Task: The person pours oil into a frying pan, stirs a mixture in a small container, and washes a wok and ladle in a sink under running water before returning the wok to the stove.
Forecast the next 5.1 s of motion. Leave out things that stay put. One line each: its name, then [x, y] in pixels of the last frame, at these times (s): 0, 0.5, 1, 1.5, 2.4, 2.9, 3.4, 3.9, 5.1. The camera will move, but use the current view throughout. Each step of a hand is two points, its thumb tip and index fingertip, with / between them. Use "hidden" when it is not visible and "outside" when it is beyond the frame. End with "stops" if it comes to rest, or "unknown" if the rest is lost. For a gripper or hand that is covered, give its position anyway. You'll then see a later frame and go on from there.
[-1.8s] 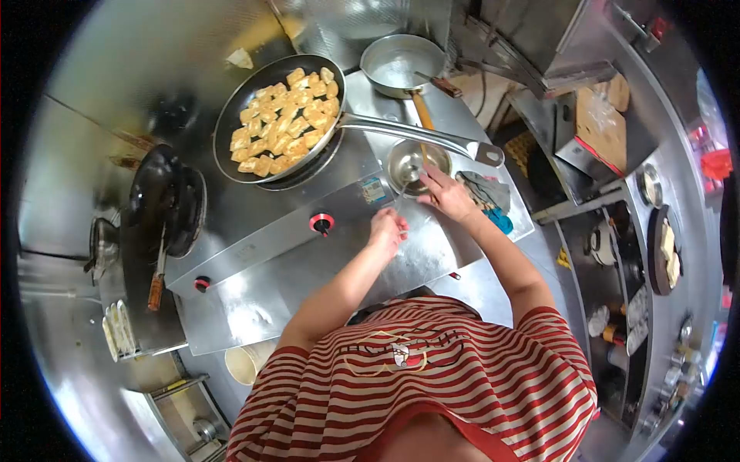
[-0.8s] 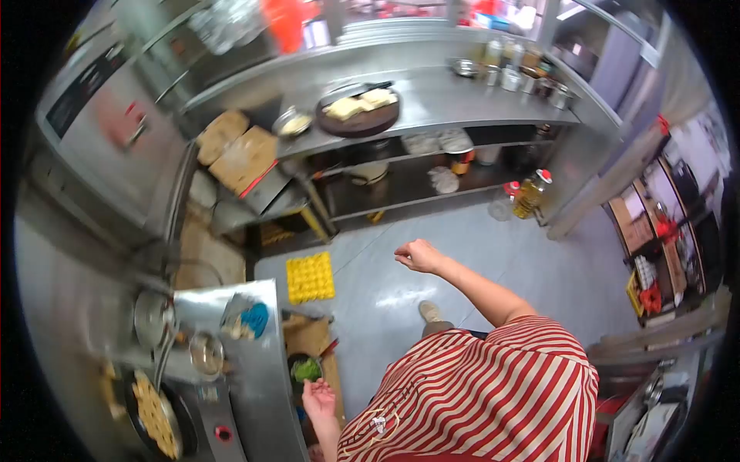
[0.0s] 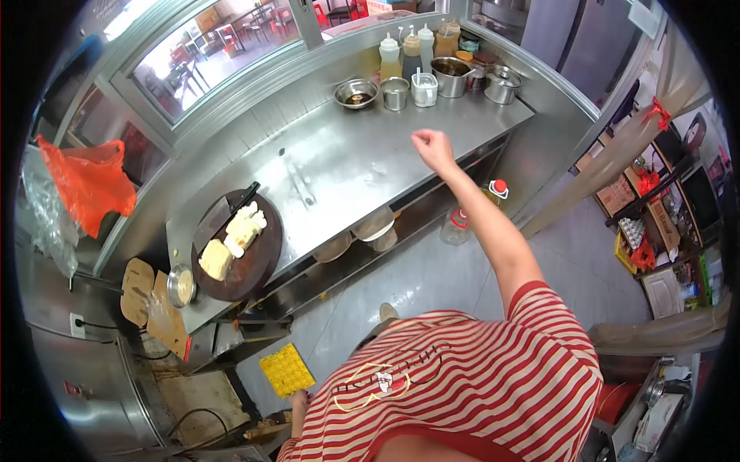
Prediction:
squeeze bottle of yellow oil: [391, 60] [390, 55] [372, 48] [198, 342] outside hidden hidden hidden hidden
left hand: [304, 387]/[305, 387] [302, 323]/[306, 323] [388, 394]/[392, 393] [474, 438]/[475, 436] outside outside outside outside outside
right hand: [412, 138]/[414, 133] [385, 64]/[398, 57] [360, 50]/[368, 41] [193, 351]/[171, 330] outside unknown

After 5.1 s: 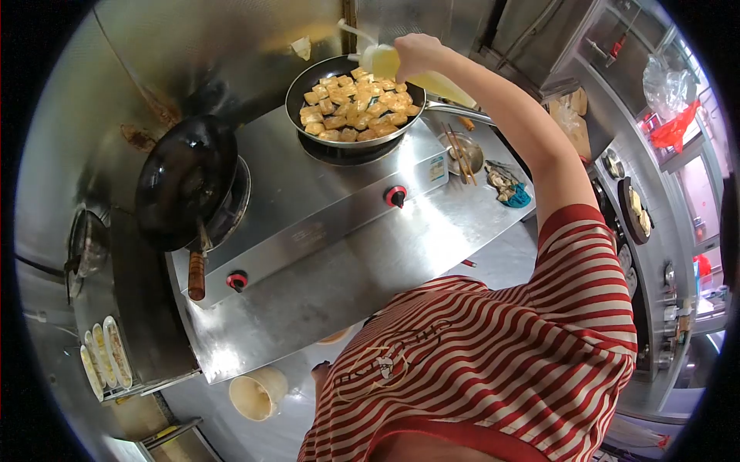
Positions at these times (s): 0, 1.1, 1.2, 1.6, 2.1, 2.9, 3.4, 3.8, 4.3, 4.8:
squeeze bottle of yellow oil: [416, 72] [638, 317] [641, 324] [662, 305] [691, 294] [684, 292] stops
white seasoning container with handle: [674, 314] [674, 314] [674, 314] [674, 314] [674, 314] [674, 314] [674, 314] [674, 314] [670, 314] [664, 299]
left hand: [326, 362]/[328, 363] [478, 275]/[478, 277] [513, 271]/[513, 273] [547, 256]/[546, 258] [608, 247]/[608, 248] [602, 286]/[601, 287] [603, 282]/[601, 282] [603, 293]/[601, 295] [666, 294]/[664, 291] [664, 299]/[661, 297]
right hand: [406, 86]/[409, 66] [639, 310]/[643, 310] [643, 318]/[646, 319] [664, 299]/[666, 300] [693, 290]/[695, 294] [682, 294]/[684, 294] [674, 317]/[674, 313] [683, 308]/[684, 308] [675, 311]/[675, 313] [672, 299]/[672, 298]

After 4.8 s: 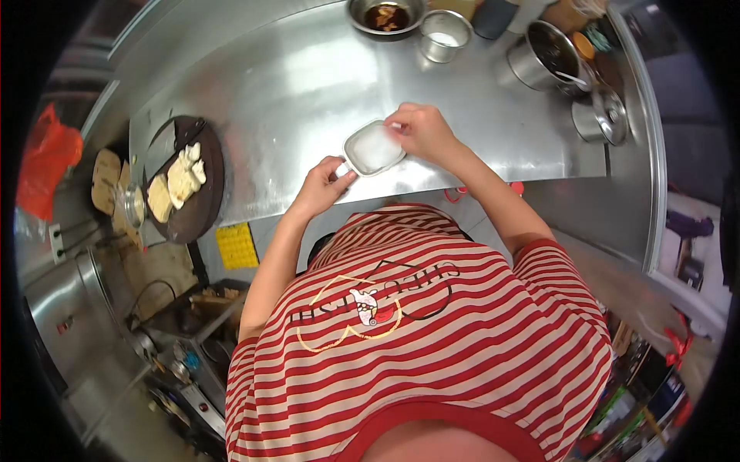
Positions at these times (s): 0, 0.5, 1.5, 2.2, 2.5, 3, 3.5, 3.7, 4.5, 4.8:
white seasoning container with handle: [373, 149] [277, 235] [258, 425] [247, 440] [242, 440] [230, 442] [223, 440] stops
small white plastic spoon: [391, 129] [245, 270] outside outside outside outside outside outside outside outside
left hand: [355, 175]/[353, 170] [274, 262]/[278, 255] [275, 433]/[273, 431] [252, 444]/[252, 443] [247, 444]/[247, 442] [237, 448]/[239, 446] [231, 446]/[232, 444] [229, 447]/[231, 447] stops
right hand: [388, 132]/[388, 124] [289, 239]/[284, 238] [255, 444]/[254, 443] [236, 451]/[236, 452] [232, 449]/[231, 449] [227, 449]/[226, 449] [221, 447]/[219, 447] [220, 443]/[219, 444] [213, 441]/[211, 443] [214, 447]/[213, 447]

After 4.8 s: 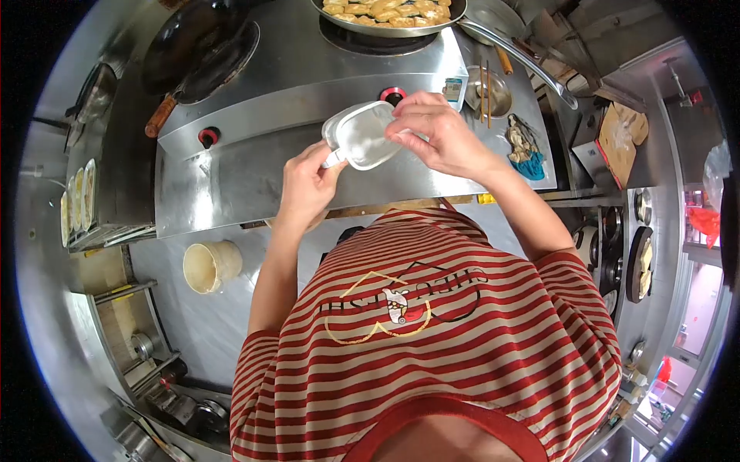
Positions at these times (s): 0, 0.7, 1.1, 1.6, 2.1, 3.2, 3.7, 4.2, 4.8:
small white plastic spoon: [386, 119] [384, 127] [380, 125] [384, 141] [365, 141] [381, 123] [375, 142] [372, 133] [374, 133]
left hand: [346, 159]/[336, 154] [348, 163]/[335, 169] [347, 165]/[341, 171] [351, 166]/[340, 173] [347, 163]/[343, 170] [340, 164]/[328, 172] [340, 168]/[333, 174] [346, 172]/[335, 179] [348, 174]/[335, 180]
right hand: [399, 134]/[394, 127] [392, 134]/[389, 128] [389, 126]/[385, 118] [395, 148]/[388, 146] [374, 141]/[368, 134] [385, 124]/[382, 119] [380, 151]/[378, 148] [374, 143]/[370, 140] [391, 145]/[385, 139]

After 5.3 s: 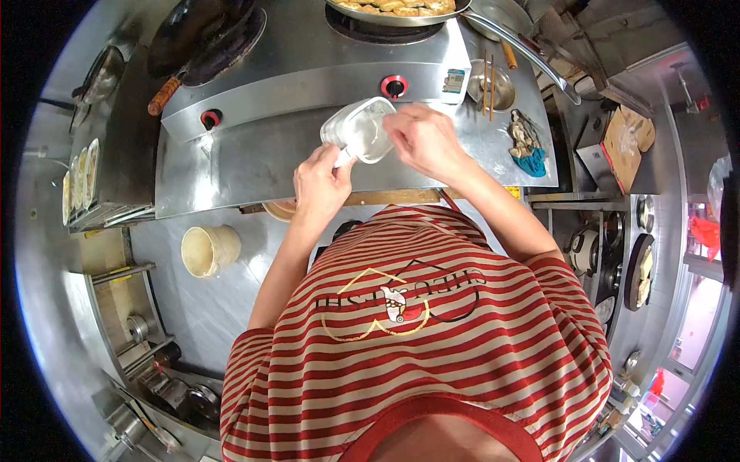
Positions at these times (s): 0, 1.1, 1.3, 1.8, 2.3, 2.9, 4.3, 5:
small white plastic spoon: [379, 122] [369, 115] [355, 132] [367, 110] [368, 117] [377, 111] hidden [361, 131]
left hand: [352, 156]/[340, 154] [349, 157]/[340, 158] [343, 152]/[337, 153] [345, 150]/[336, 151] [344, 144]/[333, 148] [349, 149]/[336, 150] [312, 179]/[307, 175] [280, 259]/[281, 262]
right hand: [392, 137]/[387, 133] [380, 124]/[378, 118] [373, 147]/[361, 140] [379, 125]/[367, 114] [385, 130]/[377, 122] [389, 115]/[387, 113] [356, 145]/[354, 141] outside

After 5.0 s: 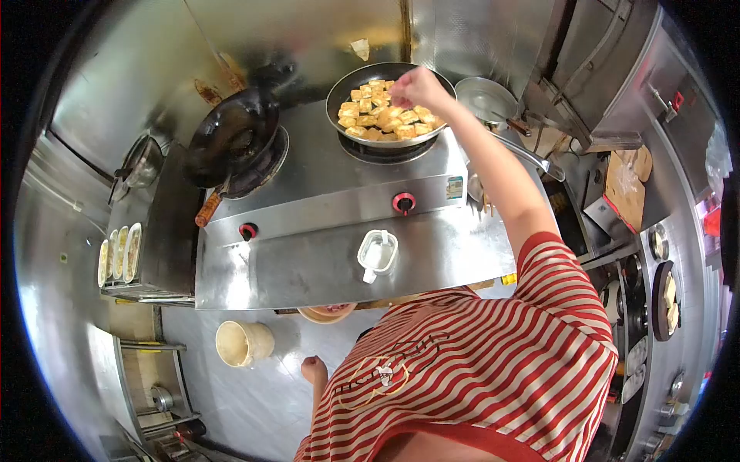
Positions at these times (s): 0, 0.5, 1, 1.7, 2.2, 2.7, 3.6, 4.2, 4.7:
left hand: [315, 357]/[315, 359] [322, 376]/[323, 379] [320, 371]/[320, 374] [327, 373]/[327, 376] [329, 378]/[329, 380] [328, 363]/[329, 365] [326, 366]/[327, 368] [189, 244]/[216, 241] [205, 204]/[206, 211]
right hand: [389, 91]/[391, 95] [397, 57]/[401, 61] [442, 54]/[443, 54] [400, 36]/[396, 31] [414, 72]/[413, 74] [362, 85]/[358, 80] [388, 128]/[376, 110] [385, 205]/[384, 195] [401, 296]/[406, 287]

